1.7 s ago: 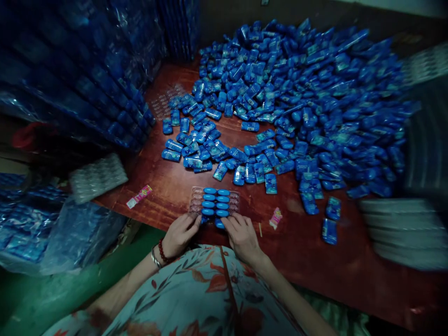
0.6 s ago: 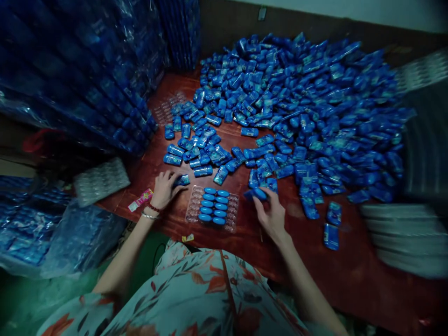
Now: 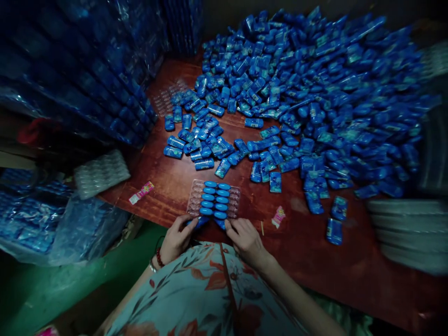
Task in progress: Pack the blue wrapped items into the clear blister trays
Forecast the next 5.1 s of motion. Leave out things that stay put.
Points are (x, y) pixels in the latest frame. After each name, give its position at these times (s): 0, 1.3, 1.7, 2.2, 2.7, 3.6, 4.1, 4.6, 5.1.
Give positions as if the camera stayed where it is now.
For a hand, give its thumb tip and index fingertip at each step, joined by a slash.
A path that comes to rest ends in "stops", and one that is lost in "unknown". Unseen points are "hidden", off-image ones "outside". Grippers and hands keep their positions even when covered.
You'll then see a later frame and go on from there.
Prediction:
clear blister tray: (214, 202) (214, 195) (218, 195) (217, 198) (215, 194) (212, 189) stops
blue wrapped packet: (199, 222) (203, 214) (202, 209) (208, 216) (207, 210) (203, 205) stops
blue wrapped packet: (221, 224) (219, 223) (224, 222) (225, 218) (222, 211) (216, 204) stops
blue wrapped packet: hidden hidden hidden hidden hidden hidden (231, 150) (225, 155) (180, 173)
blue wrapped packet: hidden hidden hidden hidden hidden (228, 162) (259, 173) (259, 180) (236, 167)
left hand: (192, 230)/(200, 220) (198, 225)/(208, 217) (202, 212)/(210, 212) (207, 224)/(213, 219) (203, 218)/(216, 208) (201, 161)/(211, 160) (228, 163)/(231, 162) (223, 159)/(230, 158) (178, 176)/(178, 168)
right hand: (230, 229)/(223, 226) (231, 233)/(223, 227) (230, 230)/(224, 217) (230, 219)/(230, 214) (223, 216)/(220, 208) (247, 169)/(233, 158) (259, 175)/(258, 166) (258, 180)/(259, 173) (241, 171)/(235, 166)

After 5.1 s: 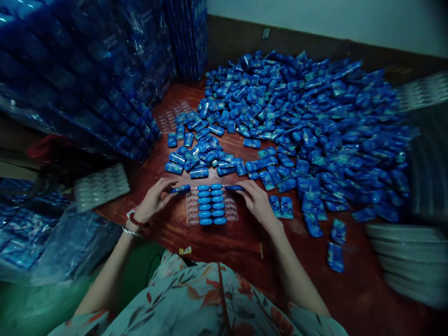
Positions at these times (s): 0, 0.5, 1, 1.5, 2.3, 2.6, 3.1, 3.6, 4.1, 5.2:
clear blister tray: (211, 206) (211, 206) (211, 206) (205, 211) (206, 212) (206, 212) (206, 217) (222, 203) stops
blue wrapped packet: (180, 189) (191, 190) (192, 189) (191, 189) (206, 181) stops
blue wrapped packet: (234, 189) (227, 189) (227, 189) (226, 194) (243, 188) stops
blue wrapped packet: hidden hidden hidden (172, 168) (174, 173) (183, 205) (188, 201) (205, 187) stops
blue wrapped packet: hidden hidden hidden hidden (243, 186) (231, 206) (228, 206) (243, 195) stops
left hand: (177, 193)/(178, 184) (182, 195)/(194, 189) (192, 192)/(197, 190) (192, 192)/(200, 168) (178, 178)/(181, 172) (177, 210)/(182, 203) (186, 206)/(195, 202) (204, 175)/(206, 166) (202, 167)/(207, 160) (201, 168)/(202, 159)
right hand: (240, 191)/(233, 185) (238, 193)/(226, 186) (234, 192)/(224, 190) (227, 196)/(221, 187) (244, 190)/(240, 183) (238, 214)/(233, 207) (231, 211)/(222, 202) (256, 186)/(253, 176) (255, 190)/(254, 181) (254, 184)/(261, 178)

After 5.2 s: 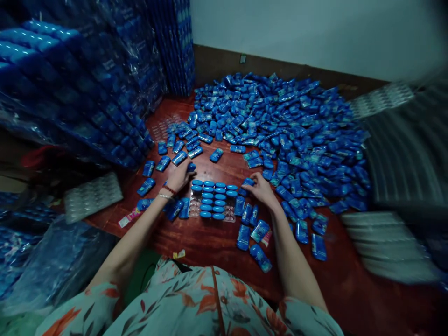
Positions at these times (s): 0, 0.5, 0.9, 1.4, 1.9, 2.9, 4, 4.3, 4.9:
blue wrapped packet: (191, 168) (170, 195) (180, 194) (183, 192) (191, 195) (194, 192) stops
blue wrapped packet: (249, 183) (250, 210) (234, 202) (231, 201) stops
blue wrapped packet: hidden hidden hidden hidden hidden (165, 204) (193, 202) (194, 200) (193, 198)
blue wrapped packet: hidden hidden hidden hidden (252, 213) (244, 215) (229, 209) stops
left hand: (193, 172)/(193, 164) (172, 195)/(165, 187) (180, 195)/(175, 188) (187, 193)/(184, 189) (190, 197)/(190, 193) (171, 203)/(166, 198) (191, 206)/(198, 203) (180, 204)/(189, 196) (175, 217)/(168, 204)
right hand: (242, 184)/(248, 179) (249, 209)/(252, 204) (237, 205)/(231, 202) (233, 205)/(226, 201) (244, 213)/(238, 208) (242, 213)/(247, 207) (237, 211)/(228, 211) (243, 223)/(235, 212) (235, 246)/(223, 233)

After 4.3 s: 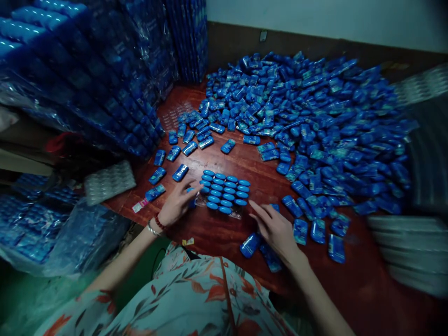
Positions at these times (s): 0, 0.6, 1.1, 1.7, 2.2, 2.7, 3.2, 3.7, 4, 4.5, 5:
blue wrapped packet: hidden (179, 202) (192, 192) (201, 195) stops
blue wrapped packet: (251, 245) (248, 241) (247, 210) (239, 206) stops
blue wrapped packet: hidden (190, 198) (190, 198) (190, 198) (190, 198) (180, 200) (177, 213) (184, 204) (194, 202) (199, 203) (199, 203)
blue wrapped packet: hidden (263, 224) (263, 224) (263, 224) (263, 224) (263, 224) (258, 225) (251, 218) (255, 219) (244, 214) (238, 211)
left hand: (190, 194)/(199, 187) (185, 207)/(178, 194) (189, 197)/(186, 191) (198, 201)/(206, 202) (174, 200)/(173, 194) (187, 204)/(183, 191) (170, 216)/(178, 200) (178, 208)/(182, 202) (186, 206)/(195, 200) (196, 207)/(201, 209) (197, 210)/(203, 208)
right hand: (255, 217)/(246, 205) (245, 238)/(233, 225) (249, 215)/(245, 204) (243, 210)/(233, 205) (300, 228)/(298, 221) (283, 246)/(280, 239) (257, 233)/(254, 213) (254, 230)/(252, 216) (257, 226)/(259, 216) (252, 224)/(238, 213) (239, 217)/(231, 214)

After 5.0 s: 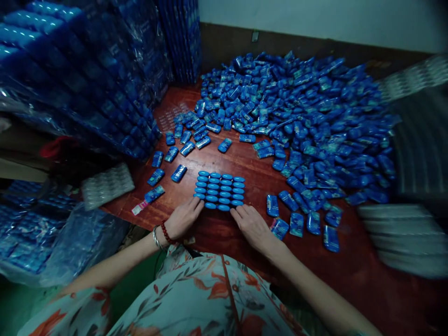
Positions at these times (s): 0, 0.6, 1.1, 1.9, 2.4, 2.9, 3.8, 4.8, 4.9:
clear blister tray: (219, 192) (217, 192) (186, 175) outside outside outside stops
clear blister tray: (174, 117) (174, 117) (174, 117) (174, 117) (174, 117) (172, 122) (222, 140) (221, 214) (221, 215)
left hand: (197, 210)/(202, 207) (191, 204)/(189, 190) (174, 192)/(157, 171) (63, 76)/outside (51, 64)/outside (137, 175)/(128, 160) (186, 143)/(181, 131) (214, 142)/(209, 131) (195, 145)/(188, 135)
right hand: (238, 215)/(230, 213) (245, 209)/(245, 194) (210, 159)/(214, 131) outside outside/(51, 8) (166, 113)/(170, 111) (235, 150)/(229, 144) (241, 210)/(237, 194) (240, 208)/(235, 194)

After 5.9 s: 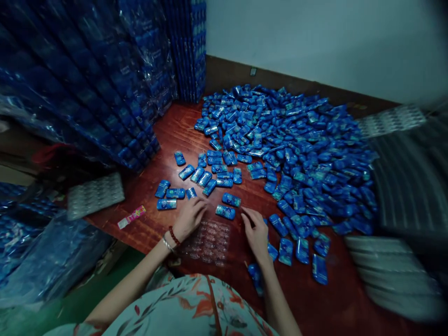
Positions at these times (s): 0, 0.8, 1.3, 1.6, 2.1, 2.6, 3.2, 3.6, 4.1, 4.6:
clear blister tray: (206, 242) (206, 242) (206, 242) (206, 242) (206, 242) (203, 246) (204, 243) (202, 242) (203, 226) (203, 226)
blue wrapped packet: (225, 213) (230, 203) (193, 211) (198, 217) (200, 221) (201, 224) (201, 223) (201, 223) (202, 206) (202, 206)
blue wrapped packet: (232, 201) (250, 207) (244, 226) (228, 235) (229, 228) (214, 225) (212, 221) (212, 224) (213, 209) (213, 209)
blue wrapped packet: hidden hidden (210, 187) (210, 187) (210, 187) (210, 187) (210, 187) (210, 187) (209, 188) (237, 205)
left hand: (208, 209)/(211, 206) (230, 208)/(235, 203) (193, 213)/(193, 203) (194, 218)/(201, 212) (196, 223)/(203, 222) (198, 230)/(204, 226) (196, 228)/(202, 218) (201, 230)/(199, 210) (191, 198)/(198, 189) (190, 195)/(195, 188)
right hand: (244, 215)/(240, 207) (243, 204)/(247, 200) (250, 222)/(246, 214) (232, 239)/(232, 230) (231, 233)/(230, 226) (218, 228)/(211, 226) (214, 223)/(211, 219) (213, 224)/(208, 223) (221, 191)/(210, 186) (236, 205)/(238, 200)

